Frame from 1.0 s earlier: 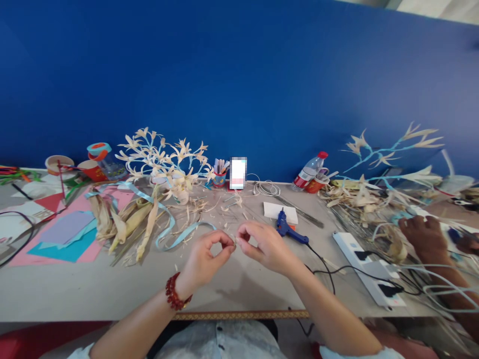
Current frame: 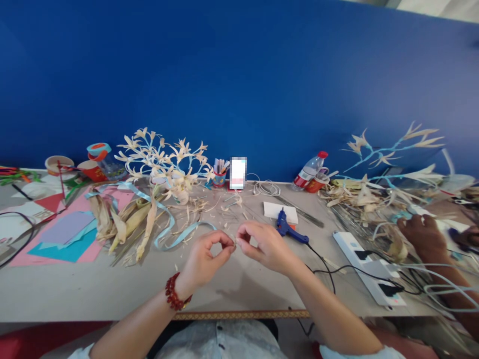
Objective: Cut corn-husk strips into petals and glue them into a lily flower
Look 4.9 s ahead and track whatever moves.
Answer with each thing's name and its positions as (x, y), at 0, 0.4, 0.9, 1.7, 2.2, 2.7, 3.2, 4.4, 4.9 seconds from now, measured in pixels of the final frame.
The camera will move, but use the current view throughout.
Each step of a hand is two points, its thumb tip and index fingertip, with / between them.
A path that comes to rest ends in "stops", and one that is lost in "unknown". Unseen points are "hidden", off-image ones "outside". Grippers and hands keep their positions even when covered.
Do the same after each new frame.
corn-husk lily flower: (235, 242) (235, 242) (234, 242) (233, 242) (226, 240) (223, 240) (228, 243) (221, 242) (223, 243)
left hand: (231, 246)/(232, 250) (231, 246)/(232, 250) (231, 247)/(231, 250) (231, 246)/(229, 249) (227, 246)/(225, 248) (224, 246)/(223, 245) (227, 249)/(228, 249) (220, 248)/(220, 250) (221, 251)/(221, 252)
right hand: (239, 241)/(241, 244) (239, 240)/(241, 244) (238, 240)/(240, 244) (239, 246)/(236, 242) (263, 224)/(262, 226) (244, 249)/(239, 248) (232, 253)/(231, 254) (220, 258)/(221, 261) (220, 259)/(221, 266)

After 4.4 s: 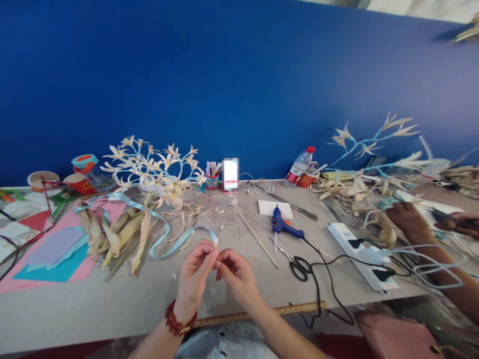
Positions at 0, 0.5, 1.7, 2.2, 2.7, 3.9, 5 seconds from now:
corn-husk lily flower: (216, 245) (219, 246) (228, 256) (230, 254) (226, 251) (217, 236) (218, 236)
blue hot glue gun: (282, 224) (282, 224) (282, 224) (282, 224) (282, 224) (295, 212) (253, 261)
left hand: (215, 251)/(215, 254) (216, 254)/(217, 256) (222, 265)/(227, 269) (223, 264)/(228, 269) (220, 262)/(223, 266) (216, 245)/(216, 250) (218, 246)/(218, 248)
right hand: (216, 261)/(217, 265) (217, 262)/(218, 269) (233, 254)/(232, 263) (233, 254)/(233, 264) (241, 248)/(237, 252) (288, 224)/(283, 222) (247, 273)/(253, 274)

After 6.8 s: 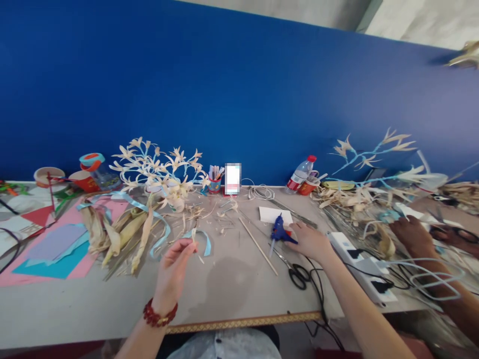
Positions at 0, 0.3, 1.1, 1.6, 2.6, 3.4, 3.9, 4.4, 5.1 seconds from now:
corn-husk lily flower: (194, 236) (201, 237) (218, 235) (224, 241) (227, 244) (231, 248) stops
corn-husk petal: hidden (226, 229) (226, 239) (232, 247) (233, 249) (240, 253) (243, 260) (244, 258) (242, 255)
left hand: (193, 244)/(193, 243) (200, 244)/(200, 244) (219, 243)/(219, 245) (222, 249)/(222, 252) (226, 251)/(228, 256) (228, 257)/(231, 261) stops
right hand: (287, 239)/(288, 230) (235, 239)/(232, 232) (230, 237)/(228, 237) (229, 252)/(228, 248) (233, 238)/(234, 241) (236, 251)/(237, 250) (236, 259)/(237, 256) (237, 258)/(237, 257) (235, 255)/(236, 256)

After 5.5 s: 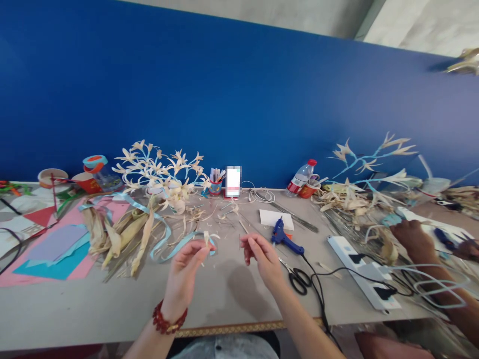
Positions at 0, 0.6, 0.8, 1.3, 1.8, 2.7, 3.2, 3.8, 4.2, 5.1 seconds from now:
corn-husk lily flower: (207, 238) (190, 232) (197, 233) (207, 235) (218, 233) (221, 235) (220, 236) (220, 236) (209, 235) (201, 236)
blue hot glue gun: (284, 236) (284, 236) (282, 235) (295, 223) (264, 262) (252, 265) (251, 271) (250, 272) (262, 258) (284, 239)
left hand: (205, 249)/(207, 247) (189, 241)/(187, 238) (197, 244)/(196, 239) (206, 246)/(207, 246) (217, 243)/(218, 247) (218, 246)/(219, 249) (218, 247)/(220, 251) (217, 248)/(217, 250) (210, 245)/(210, 247) (201, 247)/(201, 249)
right hand: (251, 240)/(242, 242) (295, 231)/(291, 242) (289, 235)/(290, 227) (292, 228)/(290, 226) (261, 275)/(257, 260) (251, 274)/(250, 269) (251, 276)/(251, 270) (251, 279)/(250, 272) (261, 265)/(259, 255) (235, 217)/(232, 217)

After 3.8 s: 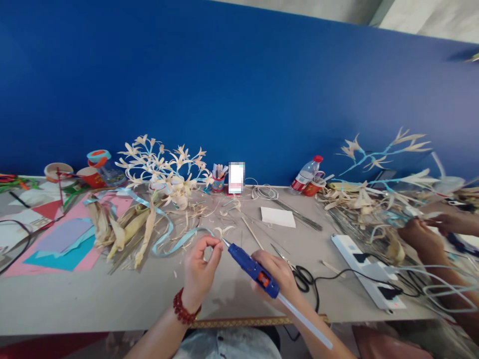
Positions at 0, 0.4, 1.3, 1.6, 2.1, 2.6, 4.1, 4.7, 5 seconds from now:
corn-husk lily flower: (222, 232) (212, 231) (204, 232) (196, 234) (218, 227) (228, 233) (233, 245) stops
blue hot glue gun: (253, 269) (264, 255) (288, 236) stops
corn-husk petal: hidden hidden hidden (224, 209) (234, 225) (237, 236) (239, 250) (238, 249) (238, 245)
left hand: (219, 244)/(220, 246) (213, 241)/(213, 243) (204, 243)/(204, 244) (197, 245)/(197, 247) (218, 237)/(218, 237) (230, 242)/(229, 244) (229, 250)/(231, 255) stops
right hand: (254, 276)/(252, 269) (264, 262)/(262, 252) (237, 214)/(235, 213) (219, 209)/(222, 211) (236, 227)/(238, 232) (241, 240)/(242, 244) (242, 245)/(237, 243) (242, 244)/(238, 243) (243, 246)/(246, 237)

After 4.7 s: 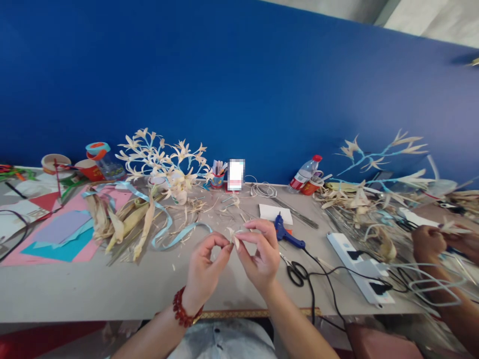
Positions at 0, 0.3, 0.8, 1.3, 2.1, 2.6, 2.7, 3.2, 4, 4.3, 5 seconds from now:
corn-husk lily flower: (233, 237) (232, 236) (236, 240) (240, 246) (240, 249) (241, 250) (242, 249) (242, 249) (226, 234) (228, 232) (213, 230)
corn-husk petal: (237, 242) (238, 239) (239, 246) (243, 253) (243, 257) (244, 257) (244, 257) (246, 256) hidden hidden hidden
left hand: (229, 244)/(230, 250) (228, 244)/(228, 249) (229, 248)/(232, 253) (231, 252)/(235, 254) (228, 254)/(236, 257) (229, 254)/(238, 256) (230, 255)/(238, 256) (230, 254)/(238, 256) (227, 242)/(223, 246) (227, 244)/(225, 247) (211, 241)/(208, 238)
right hand: (241, 238)/(238, 237) (243, 240)/(246, 231) (240, 243)/(247, 232) (241, 246)/(249, 233) (240, 250)/(244, 240) (243, 252)/(244, 243) (243, 252)/(244, 243) (243, 252)/(245, 243) (229, 252)/(228, 255) (231, 250)/(231, 255) (293, 240)/(289, 228)

